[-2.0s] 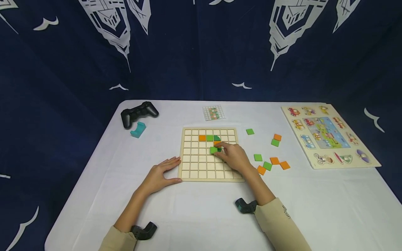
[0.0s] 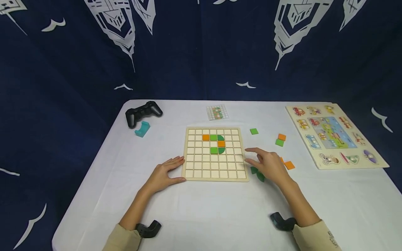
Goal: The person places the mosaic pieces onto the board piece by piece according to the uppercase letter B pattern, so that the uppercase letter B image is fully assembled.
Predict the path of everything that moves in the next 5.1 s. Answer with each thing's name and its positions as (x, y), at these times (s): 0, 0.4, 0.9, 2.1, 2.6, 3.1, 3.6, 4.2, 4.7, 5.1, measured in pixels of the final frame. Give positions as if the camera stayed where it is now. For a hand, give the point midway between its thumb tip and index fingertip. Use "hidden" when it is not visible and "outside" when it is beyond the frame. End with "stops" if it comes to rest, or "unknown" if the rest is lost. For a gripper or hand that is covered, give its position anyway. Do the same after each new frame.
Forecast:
orange square tile: (265, 170) (265, 170) (265, 170) (232, 150) (212, 149) (210, 150) (208, 150) stops
right hand: (250, 156) (267, 167) (270, 171) (236, 151) (217, 149) (215, 149) (212, 150) stops

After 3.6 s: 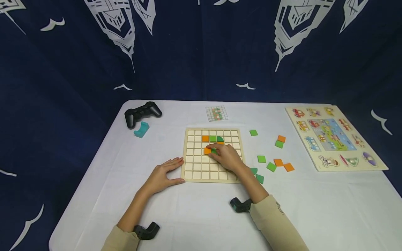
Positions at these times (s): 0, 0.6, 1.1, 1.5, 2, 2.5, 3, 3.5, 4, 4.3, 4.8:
right hand: (211, 151) (210, 151) (209, 152) (209, 152) (209, 152) (210, 152) (221, 148) (250, 149) (267, 155) (269, 158) (268, 159)

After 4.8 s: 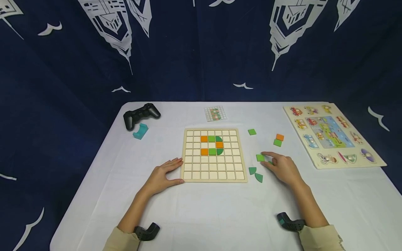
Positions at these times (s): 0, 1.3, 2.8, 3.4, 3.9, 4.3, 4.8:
light green square tile: (260, 158) (215, 144) (204, 145) stops
right hand: (266, 158) (220, 144) (208, 145) (214, 142) (253, 132) (259, 131) (258, 135)

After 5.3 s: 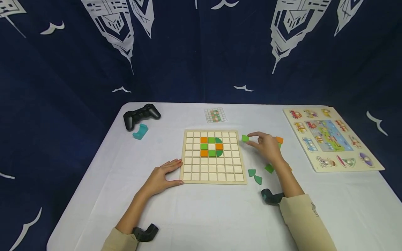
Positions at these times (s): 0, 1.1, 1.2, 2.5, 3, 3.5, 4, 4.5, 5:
light green square tile: (245, 138) (204, 160) stops
orange square tile: (276, 164) (276, 164) (276, 164) (276, 164) (276, 164) (276, 164) (276, 164) (276, 162) (249, 157)
right hand: (251, 139) (210, 160) (210, 160) (210, 160) (227, 158) (267, 160) (282, 164) (284, 164) (255, 159)

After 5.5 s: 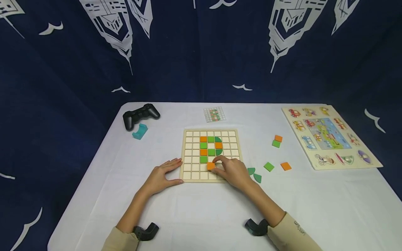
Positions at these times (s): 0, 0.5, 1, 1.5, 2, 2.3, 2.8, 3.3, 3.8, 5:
light green square tile: (269, 167) (269, 167) (269, 167) (269, 167) (269, 167) (269, 167) (268, 165) (236, 162) (206, 173) (204, 175)
right hand: (217, 166) (210, 167) (210, 166) (232, 161) (266, 163) (273, 167) (275, 166) (242, 164) (212, 173) (229, 170)

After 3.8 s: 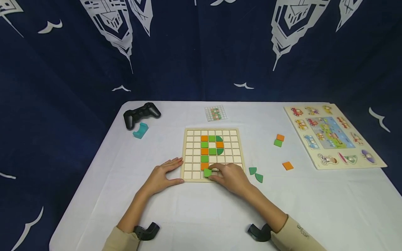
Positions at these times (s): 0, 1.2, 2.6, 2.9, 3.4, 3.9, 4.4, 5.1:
orange square tile: (288, 166) (288, 166) (286, 166) (278, 162) (241, 163) (216, 174) stops
right hand: (214, 173) (231, 169) (292, 167) (283, 164) (247, 165) (221, 174) (218, 175) (248, 169)

